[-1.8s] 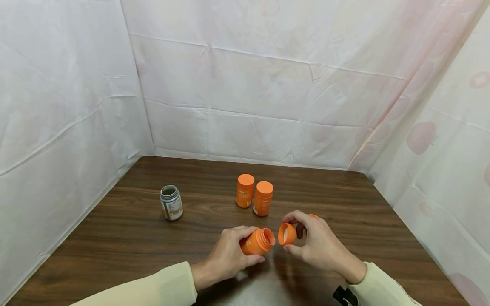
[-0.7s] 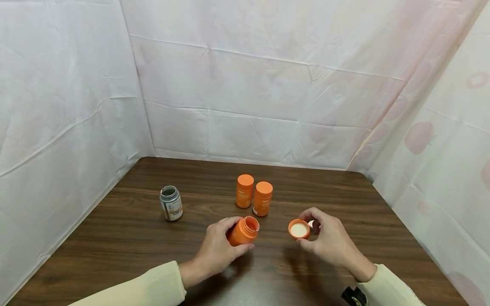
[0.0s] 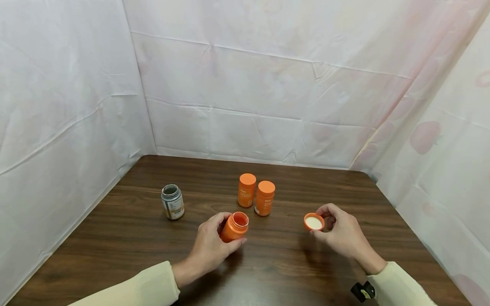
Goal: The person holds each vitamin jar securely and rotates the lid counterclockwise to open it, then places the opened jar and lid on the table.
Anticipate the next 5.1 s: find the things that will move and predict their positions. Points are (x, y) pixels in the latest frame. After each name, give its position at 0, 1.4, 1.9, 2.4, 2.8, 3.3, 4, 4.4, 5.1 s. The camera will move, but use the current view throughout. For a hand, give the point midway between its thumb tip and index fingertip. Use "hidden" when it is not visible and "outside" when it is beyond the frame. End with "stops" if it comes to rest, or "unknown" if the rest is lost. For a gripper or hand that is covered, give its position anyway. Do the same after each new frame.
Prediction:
open orange vitamin jar: (234, 228) (206, 223) (201, 223) (194, 220) (183, 216) (172, 214) (167, 214) stops
orange lid with white liner: (314, 223) (335, 220) stops
left hand: (239, 231) (210, 224) (206, 224) (197, 221) (186, 216) (172, 214) (164, 215) (163, 217) (177, 201)
right hand: (314, 226) (335, 221) (335, 225) (337, 221) (332, 216) (329, 215) (330, 215) (328, 215) (318, 214)

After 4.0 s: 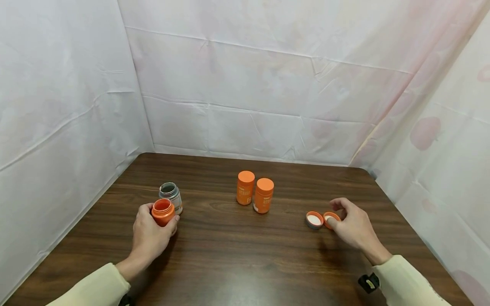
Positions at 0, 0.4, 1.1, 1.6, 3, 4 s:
left hand: (161, 214) (161, 216) (175, 200) (195, 196) (230, 197) (237, 192)
right hand: (329, 212) (327, 213) (317, 211) (310, 216) (292, 231) (288, 239)

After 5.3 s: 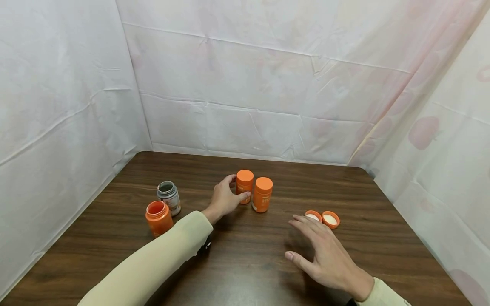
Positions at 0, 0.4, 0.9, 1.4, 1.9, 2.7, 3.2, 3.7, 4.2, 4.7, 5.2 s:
orange vitamin jar with lid: (244, 186) (244, 187) (240, 186) (240, 190) (241, 198) (241, 208) (241, 214) (241, 222) (244, 228) (248, 234) (251, 239)
left hand: (243, 184) (244, 184) (241, 183) (239, 188) (241, 196) (243, 206) (244, 212) (244, 221) (247, 229) (251, 236) (255, 242)
right hand: (287, 239) (287, 239) (285, 241) (285, 240) (284, 241) (285, 240) (284, 240) (281, 240) (280, 240) (277, 240) (273, 240)

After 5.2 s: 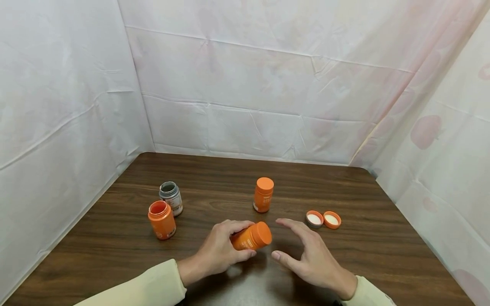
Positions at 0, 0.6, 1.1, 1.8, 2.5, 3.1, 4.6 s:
right hand: (274, 239) (270, 241) (264, 245) (261, 245) (261, 244) (261, 243) (263, 239)

